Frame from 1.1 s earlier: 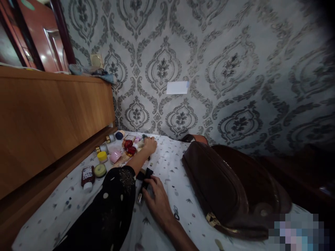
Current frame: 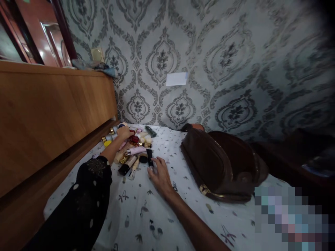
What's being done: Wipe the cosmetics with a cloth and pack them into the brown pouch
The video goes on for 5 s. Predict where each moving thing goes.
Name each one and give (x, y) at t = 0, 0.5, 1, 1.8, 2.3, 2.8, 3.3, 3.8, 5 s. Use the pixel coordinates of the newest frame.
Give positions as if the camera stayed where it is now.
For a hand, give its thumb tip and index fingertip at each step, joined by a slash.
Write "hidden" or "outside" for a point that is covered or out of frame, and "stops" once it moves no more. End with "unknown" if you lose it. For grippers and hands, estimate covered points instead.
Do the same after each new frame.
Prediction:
red cosmetic jar with rose-gold lid: (131, 132) (157, 164) (159, 160) (159, 160) (160, 162) (160, 161) (160, 161) (160, 162) (162, 160)
small white cloth: (119, 138) (119, 138) (120, 139) (122, 140) (122, 140) (142, 154) (110, 150) (108, 152) (113, 134)
left hand: (133, 133)/(129, 130) (156, 163)/(158, 156) unknown
right hand: (150, 168)/(150, 160) (161, 156)/(156, 154) (155, 159)/(158, 154) (155, 159)/(157, 155) (155, 159)/(157, 156) (157, 158)/(159, 156) (158, 158)/(161, 157) stops

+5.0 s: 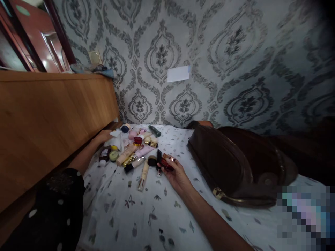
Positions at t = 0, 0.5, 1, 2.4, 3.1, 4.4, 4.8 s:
red cosmetic jar with rose-gold lid: (168, 162) (168, 162) (168, 161) (168, 162) (173, 173) (166, 181) (166, 179)
small white cloth: (115, 137) (118, 139) (122, 142) (144, 160) (155, 173) (167, 172) (156, 170)
right hand: (165, 158)/(167, 157) (165, 158)/(167, 157) (164, 159)/(167, 157) (161, 166)/(169, 155) (166, 176)/(174, 166) (160, 187)/(164, 171) (159, 188)/(165, 174)

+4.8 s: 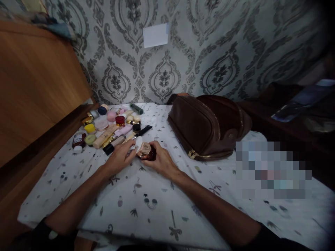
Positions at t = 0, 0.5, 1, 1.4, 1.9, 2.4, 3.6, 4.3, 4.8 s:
small white cloth: (137, 145) (142, 152) (142, 154) (135, 150) (133, 149) (136, 152) (134, 151) stops
left hand: (135, 149)/(136, 149) (141, 159)/(146, 156) (141, 156)/(146, 156) (134, 145)/(138, 146) (137, 147)/(139, 146) (136, 152)/(143, 151) (134, 151)/(141, 147) (137, 151)/(142, 148) (137, 145)/(139, 148)
right hand: (142, 161)/(146, 148) (148, 156)/(148, 142) (147, 160)/(141, 143) (144, 161)/(138, 146) (143, 161)/(141, 143) (143, 160)/(142, 143) (143, 160)/(142, 141) (144, 161)/(143, 145) (140, 161)/(144, 142)

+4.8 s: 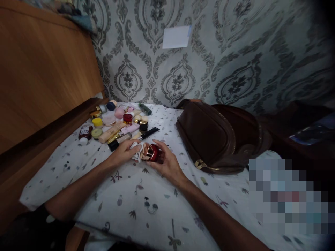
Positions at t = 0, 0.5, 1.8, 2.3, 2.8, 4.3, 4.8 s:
small white cloth: (138, 151) (139, 150) (146, 150) (142, 152) (142, 150) (149, 151) (146, 151)
left hand: (145, 145)/(145, 149) (146, 146)/(144, 146) (138, 153)/(151, 150) (144, 149)/(148, 147) (145, 147)/(147, 145) (141, 154)/(154, 151) (141, 153)/(152, 148)
right hand: (145, 162)/(151, 143) (147, 158)/(153, 144) (149, 160)/(150, 145) (148, 160)/(151, 144) (150, 154)/(155, 146) (155, 148)/(152, 139) (156, 150)/(151, 142)

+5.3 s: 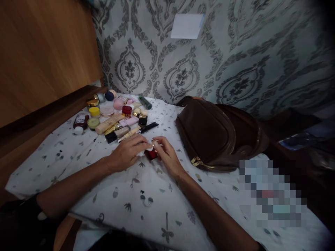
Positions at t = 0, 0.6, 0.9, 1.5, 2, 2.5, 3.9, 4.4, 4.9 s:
red cosmetic jar with rose-gold lid: (152, 152) (151, 148) (151, 150) (150, 145) (154, 150) (151, 146) (152, 151) (155, 147) (153, 145)
right hand: (154, 142)/(151, 139) (155, 147)/(151, 138) (154, 144)/(153, 139) (154, 145)/(154, 134) (156, 142)/(154, 142) (155, 146)/(153, 135) (154, 146)/(152, 138) (159, 139)/(156, 141) (156, 145)/(155, 134)

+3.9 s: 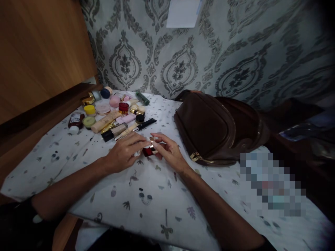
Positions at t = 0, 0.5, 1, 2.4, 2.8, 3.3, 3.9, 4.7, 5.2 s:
left hand: (141, 149)/(154, 144) (141, 151)/(154, 148) (139, 143)/(148, 141) (139, 147)/(148, 145) (137, 146)/(152, 143) (136, 144)/(146, 143) (136, 146)/(148, 147) (137, 145)/(149, 144) (140, 147)/(148, 146)
right hand: (152, 143)/(149, 135) (157, 135)/(153, 138) (154, 142)/(153, 131) (154, 138)/(150, 136) (153, 144)/(149, 135) (150, 145)/(148, 137) (153, 141)/(151, 133) (152, 144)/(149, 134) (152, 147)/(150, 135)

